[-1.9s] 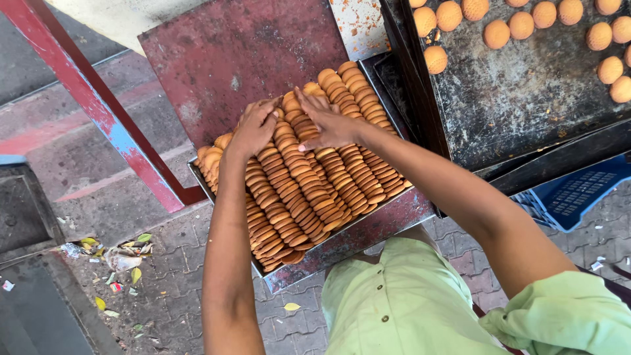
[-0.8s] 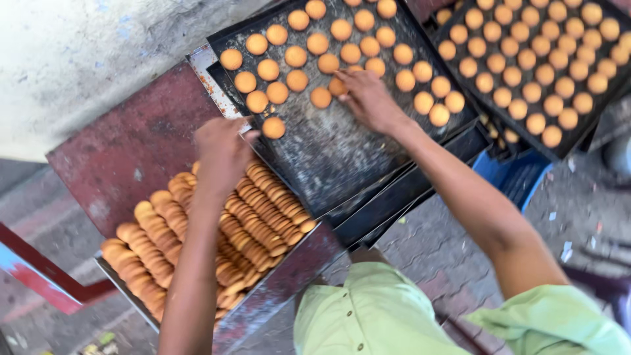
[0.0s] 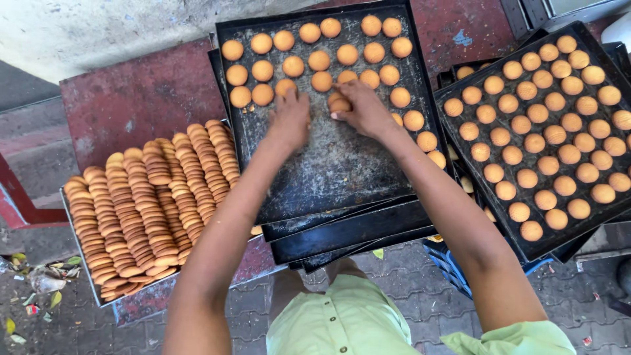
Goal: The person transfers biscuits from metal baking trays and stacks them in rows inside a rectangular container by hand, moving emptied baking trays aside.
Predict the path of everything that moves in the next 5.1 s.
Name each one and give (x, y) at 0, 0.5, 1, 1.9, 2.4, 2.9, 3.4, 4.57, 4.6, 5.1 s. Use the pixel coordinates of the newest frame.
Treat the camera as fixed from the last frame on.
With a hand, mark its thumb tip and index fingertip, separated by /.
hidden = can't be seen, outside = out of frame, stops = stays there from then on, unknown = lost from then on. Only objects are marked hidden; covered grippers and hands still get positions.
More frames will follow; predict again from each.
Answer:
small stack of golden biscuits: (299, 110) (293, 96) (189, 173) hidden hidden hidden hidden hidden hidden hidden
small stack of golden biscuits: (339, 103) (335, 98) (237, 155) (163, 180) hidden hidden hidden hidden hidden hidden
small stack of golden biscuits: hidden hidden hidden hidden hidden (394, 147) (393, 139) (163, 227) (163, 225) hidden
small stack of golden biscuits: hidden hidden hidden hidden hidden (416, 168) (426, 154) (264, 206) (240, 228) (192, 247)
left hand: (304, 124)/(305, 103) (293, 114)/(291, 80) (177, 167)/(178, 155) (57, 232)/(70, 203) (148, 193)/(139, 168) (394, 157)/(397, 131) (394, 150)/(392, 121) (175, 241)/(179, 219) (172, 239)/(179, 218) (160, 240)/(154, 223)
right hand: (330, 118)/(332, 85) (331, 117)/(339, 97) (234, 180)/(232, 142) (172, 208)/(168, 171) (214, 209)/(205, 190) (407, 177)/(417, 148) (421, 171)/(425, 133) (268, 224)/(260, 196) (244, 249)/(228, 224) (193, 261)/(185, 229)

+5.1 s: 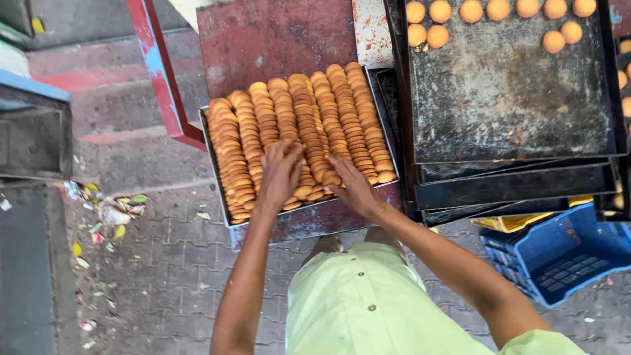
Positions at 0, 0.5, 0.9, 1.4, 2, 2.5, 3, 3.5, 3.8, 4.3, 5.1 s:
small stack of golden biscuits: hidden hidden hidden hidden (410, 68) (439, 70) (428, 52) (409, 67) (333, 87) (313, 81) (321, 86)
small stack of golden biscuits: hidden hidden hidden hidden (566, 56) (551, 49) (517, 47) (470, 37) (458, 37) (322, 110) (325, 104)
left hand: (303, 162)/(302, 144) (311, 188)/(309, 162) (311, 188)/(304, 156) (378, 152)/(378, 126) (414, 75)/(408, 49) (449, 80)/(441, 45) (434, 66)/(433, 33) (414, 64)/(404, 47) (339, 91)/(319, 65) (315, 93)/(318, 68) (311, 75)/(312, 81)
right hand: (326, 189)/(327, 156) (329, 186)/(326, 159) (344, 188)/(330, 157) (466, 124)/(470, 106) (553, 70)/(573, 39) (535, 57)/(548, 30) (501, 64)/(514, 33) (460, 47)/(465, 23) (450, 49)/(464, 5) (323, 132)/(322, 97) (321, 116)/(333, 85)

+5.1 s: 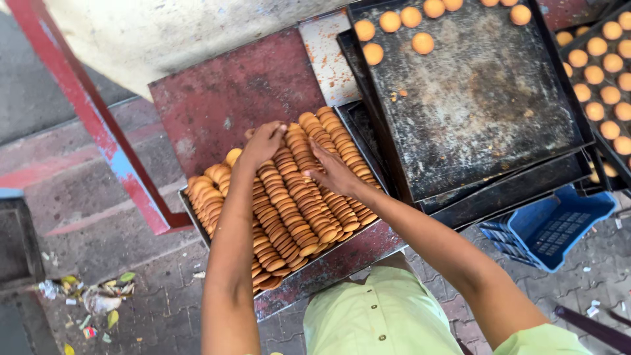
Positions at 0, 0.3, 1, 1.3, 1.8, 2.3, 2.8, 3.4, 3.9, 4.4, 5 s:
small stack of golden biscuits: hidden hidden (374, 55) (370, 54) (409, 54) (367, 134) (293, 185) (300, 181) (305, 184) hidden hidden
small stack of golden biscuits: hidden hidden (425, 31) (454, 28) (476, 34) (466, 34) (485, 35) (479, 17) (478, 43) (326, 207) hidden
left hand: (282, 129)/(284, 131) (290, 105)/(290, 105) (377, 64)/(374, 42) (373, 71)/(366, 40) (413, 61)/(406, 45) (374, 137)/(365, 123) (304, 201)/(306, 184) (300, 196)/(303, 172) (301, 200)/(306, 169) (286, 210)/(267, 187) (299, 212)/(288, 198)
right hand: (304, 171)/(308, 137) (367, 110)/(366, 88) (417, 44)/(426, 17) (440, 40)/(458, 13) (465, 46)/(483, 15) (458, 49)/(471, 13) (470, 46)/(491, 30) (459, 31)/(478, 2) (455, 65)/(480, 25) (330, 222)/(312, 187) (330, 220)/(329, 184)

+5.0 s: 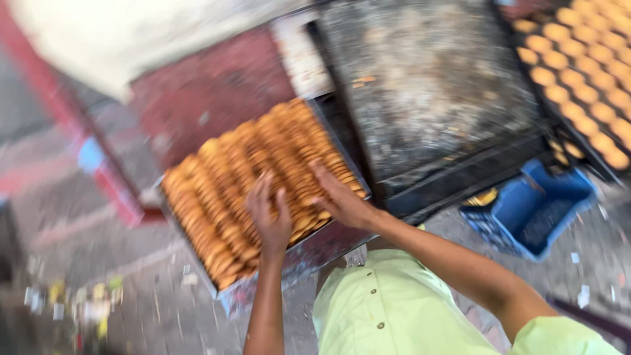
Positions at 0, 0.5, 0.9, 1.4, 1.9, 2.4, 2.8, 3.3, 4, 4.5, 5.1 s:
black baking tray of round biscuits: (587, 79) (587, 79) (605, 99) outside (551, 39) (407, 87) stops
small stack of golden biscuits: hidden hidden hidden hidden hidden (367, 183) (356, 176) (356, 162) (249, 258) hidden hidden
small stack of golden biscuits: hidden hidden hidden hidden hidden hidden (407, 164) (380, 168) (302, 227) (293, 216) hidden
left hand: (282, 191)/(270, 176) (427, 168)/(432, 147) (495, 159)/(503, 140) (521, 142)/(525, 120) (424, 129)/(413, 119) (365, 186)/(338, 169) (361, 187)/(346, 162) (366, 168)/(356, 154) (255, 261)/(241, 240) (280, 233)/(268, 211) (297, 230)/(285, 209)
right hand: (314, 201)/(312, 165) (506, 169)/(506, 159) (610, 181)/(605, 177) outside outside (485, 111)/(480, 105) (405, 176)/(403, 156) (382, 184)/(377, 164) (304, 241)/(293, 215) (298, 223)/(287, 199) (303, 225)/(294, 205)

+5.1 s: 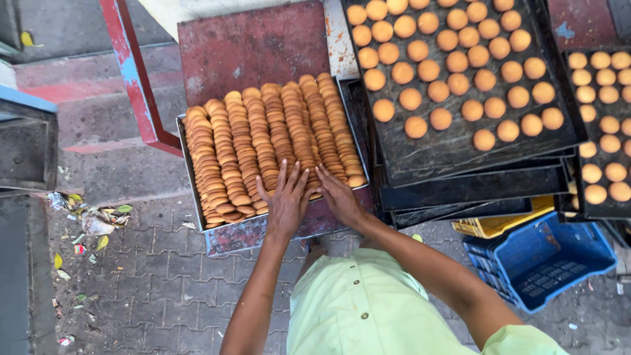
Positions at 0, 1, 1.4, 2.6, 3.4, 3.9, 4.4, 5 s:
long stack of golden biscuits: hidden (481, 139) (513, 121) (438, 86) (447, 109) (431, 107) (387, 79) (315, 95)
left hand: (312, 191)/(306, 169) (372, 170)/(355, 146) (427, 146)/(420, 121) (404, 126)/(408, 97) (400, 101)/(394, 68) (399, 68)/(414, 75) (326, 38)/(355, 36) (312, 64)/(309, 79)
right hand: (319, 189)/(315, 168) (456, 154)/(459, 131) (477, 141)/(485, 120) (415, 113)/(419, 67) (425, 136)/(428, 92) (414, 143)/(426, 85) (371, 120)/(373, 57) (321, 122)/(307, 82)

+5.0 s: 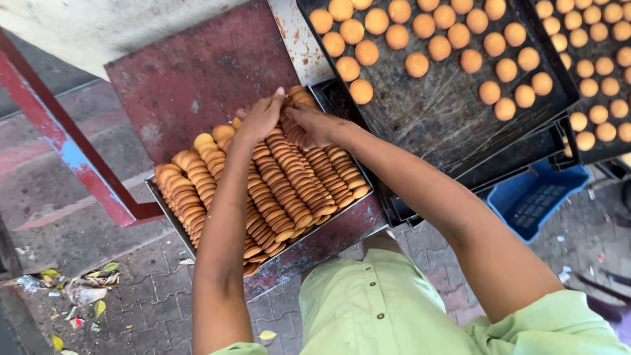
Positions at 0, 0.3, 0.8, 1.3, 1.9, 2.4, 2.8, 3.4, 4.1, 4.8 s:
small stack of golden biscuits: hidden hidden hidden (355, 90) (355, 89) (338, 80) (335, 51) (325, 135) hidden hidden
stack of golden biscuits: hidden hidden hidden (410, 98) (381, 77) (363, 41) (395, 50) (355, 154) (333, 189) (322, 170)
left hand: (278, 89)/(276, 100) (279, 94)/(278, 107) (282, 88)/(275, 85) (355, 93)/(351, 79) (354, 98)/(356, 74) (340, 97)/(324, 59) (345, 68)/(324, 31) (312, 137)/(314, 118) (295, 169)/(291, 140) (291, 147)/(302, 131)
right hand: (305, 148)/(278, 110) (304, 151)/(299, 105) (350, 99)/(346, 84) (406, 106)/(418, 92) (381, 94)/(375, 53) (358, 66)/(355, 24) (388, 76)/(394, 29) (359, 181)/(347, 121) (326, 212)/(319, 167) (327, 190)/(319, 140)

